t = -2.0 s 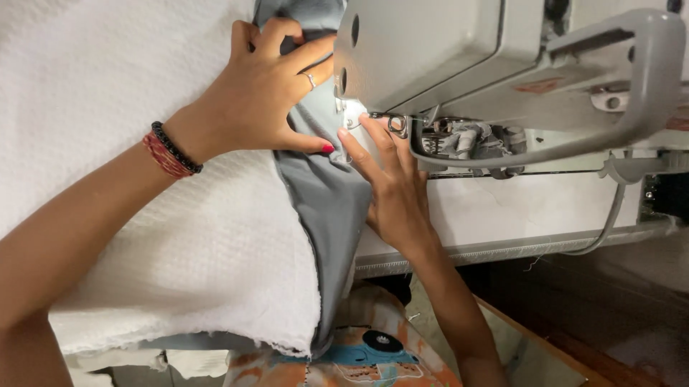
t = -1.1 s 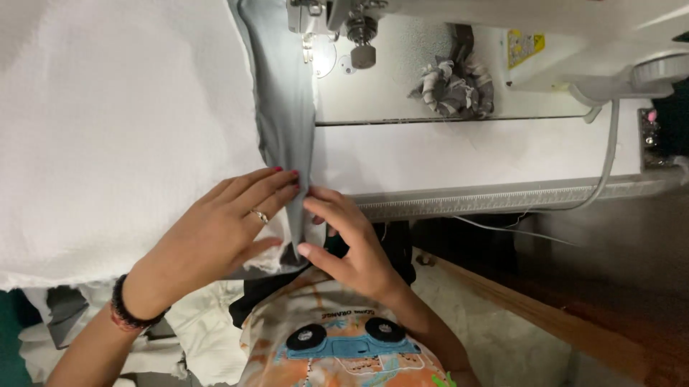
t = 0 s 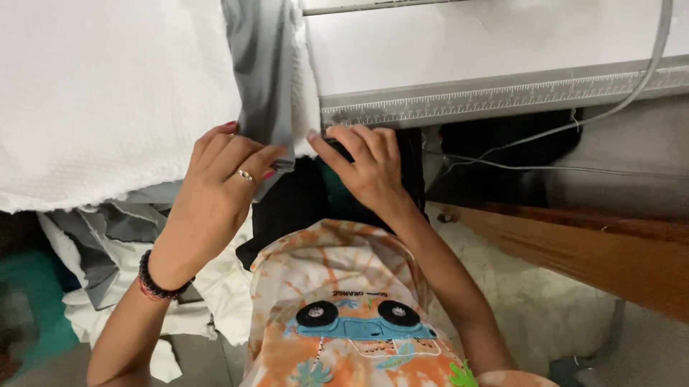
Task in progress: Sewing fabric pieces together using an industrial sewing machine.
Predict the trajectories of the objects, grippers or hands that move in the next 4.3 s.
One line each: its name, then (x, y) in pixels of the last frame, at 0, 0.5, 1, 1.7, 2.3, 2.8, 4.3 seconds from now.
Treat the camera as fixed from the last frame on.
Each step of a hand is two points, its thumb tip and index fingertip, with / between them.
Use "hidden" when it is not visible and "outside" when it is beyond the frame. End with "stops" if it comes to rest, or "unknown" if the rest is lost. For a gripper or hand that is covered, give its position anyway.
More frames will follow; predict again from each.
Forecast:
white quilted fabric piece with grey border: (145, 91) (124, 74) (107, 21) outside outside outside outside
left hand: (271, 180)/(279, 156) (268, 167)/(286, 159) (256, 67)/(264, 47) outside outside (250, 13)/(254, 9) (235, 19)/(247, 4)
right hand: (337, 146)/(318, 131) (314, 156)/(310, 154) (313, 164)/(309, 162) (292, 160)/(290, 155) outside outside (307, 39)/(285, 7)

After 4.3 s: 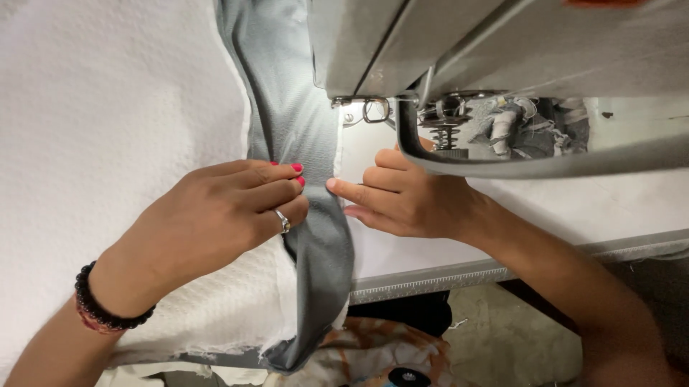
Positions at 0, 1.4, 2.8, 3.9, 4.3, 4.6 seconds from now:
white quilted fabric piece with grey border: (162, 161) (138, 178) (180, 260) (183, 244) (164, 227) (152, 213)
left hand: (278, 220)/(291, 201) (298, 179)/(310, 165) (352, 369)/(358, 316) (348, 311)/(351, 303) (283, 268)/(283, 234) (236, 257)/(240, 244)
right hand: (352, 210)/(332, 187) (345, 160)/(352, 154) (378, 305)/(364, 277) (372, 302)/(374, 301) (367, 309)/(367, 307) (362, 314)/(361, 312)

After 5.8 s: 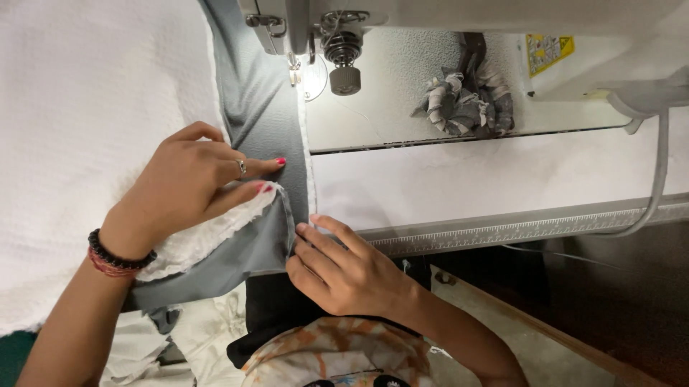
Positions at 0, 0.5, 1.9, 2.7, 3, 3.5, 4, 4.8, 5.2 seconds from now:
white quilted fabric piece with grey border: (135, 140) (136, 134) (160, 151) (125, 136) (120, 128) (119, 126) (132, 115) (122, 97) (121, 85)
left hand: (272, 196)/(281, 165) (298, 113)/(286, 107) (288, 185)/(299, 176) (289, 222)/(303, 154) (291, 222)/(302, 150) (287, 207)/(299, 137) (275, 180)/(262, 79) (276, 129)/(259, 29) (272, 102)/outside
right hand: (297, 267)/(301, 259) (300, 264)/(302, 258) (296, 270)/(300, 264) (302, 266)/(302, 262) (307, 265)/(307, 259) (306, 252)/(303, 242) (293, 219)/(288, 206) (291, 158)/(283, 146) (293, 127)/(285, 118)

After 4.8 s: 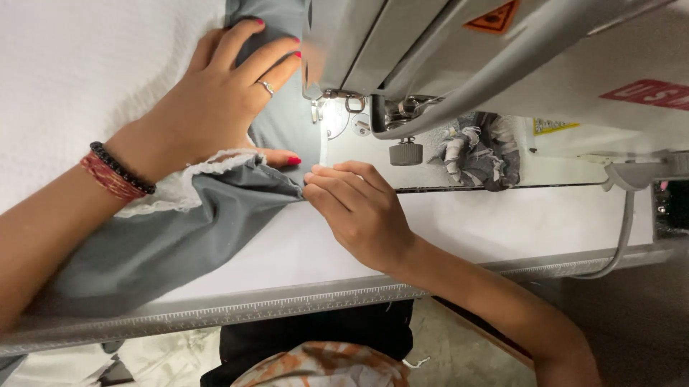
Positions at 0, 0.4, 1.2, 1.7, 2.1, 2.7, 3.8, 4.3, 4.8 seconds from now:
white quilted fabric piece with grey border: (129, 124) (126, 107) (110, 110) (123, 110) (122, 94) (132, 107) (133, 95) (134, 94) (128, 98)
left hand: (296, 166)/(290, 61) (293, 135)/(291, 28) (296, 163)/(292, 159) (299, 158)/(293, 152) (292, 160)/(310, 147) (278, 154)/(301, 144) (276, 127)/(299, 120) stops
right hand: (313, 200)/(307, 189) (316, 166)/(311, 159) (335, 147)/(321, 139) (330, 149)/(323, 142) (334, 170)/(322, 152) (319, 172)/(314, 143) (580, 192)/(629, 160) (603, 208)/(616, 172) (585, 210)/(564, 188)

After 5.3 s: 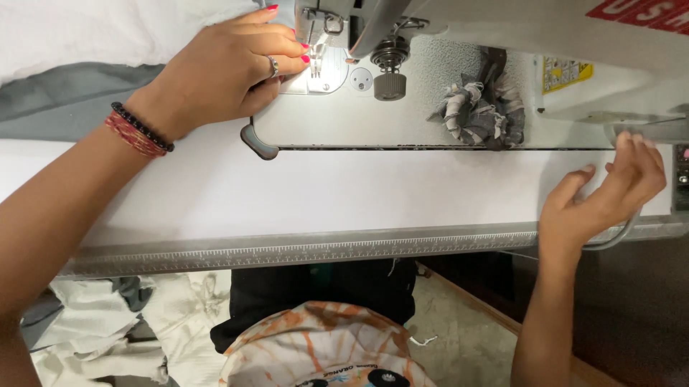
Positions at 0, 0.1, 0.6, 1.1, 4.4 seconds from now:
white quilted fabric piece with grey border: (124, 48) (117, 50) (61, 17) (81, 105) (135, 187)
left hand: (279, 78)/(297, 68) (277, 77)/(299, 66) (263, 63)/(286, 54) (134, 166)/(55, 91) (295, 130)/(305, 111)
right hand: (596, 178)/(624, 137) (593, 173)/(621, 140) (582, 171)/(623, 139) (349, 265)/(344, 245) (393, 256)/(379, 226)

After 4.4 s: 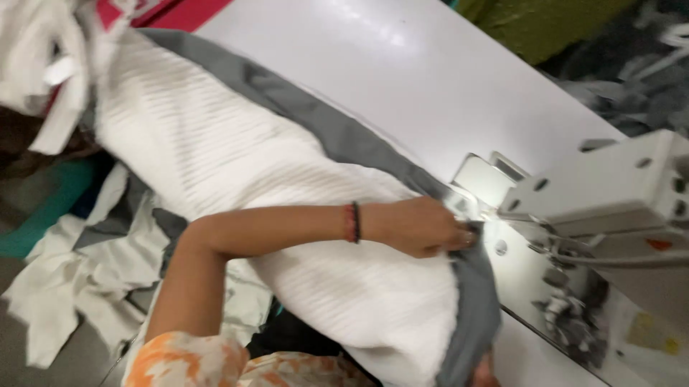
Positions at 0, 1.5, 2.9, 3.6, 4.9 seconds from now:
white quilted fabric piece with grey border: (307, 204) (344, 247) (348, 224) (351, 221) (367, 230)
left hand: (454, 246)/(470, 240) (430, 215)/(427, 224) (446, 222)/(434, 210) (451, 199)/(444, 204) (449, 234)/(464, 230)
right hand: (434, 384)/(429, 350) outside/(353, 362) (431, 309)/(427, 292) (452, 261)/(456, 245) (456, 261)/(461, 250)

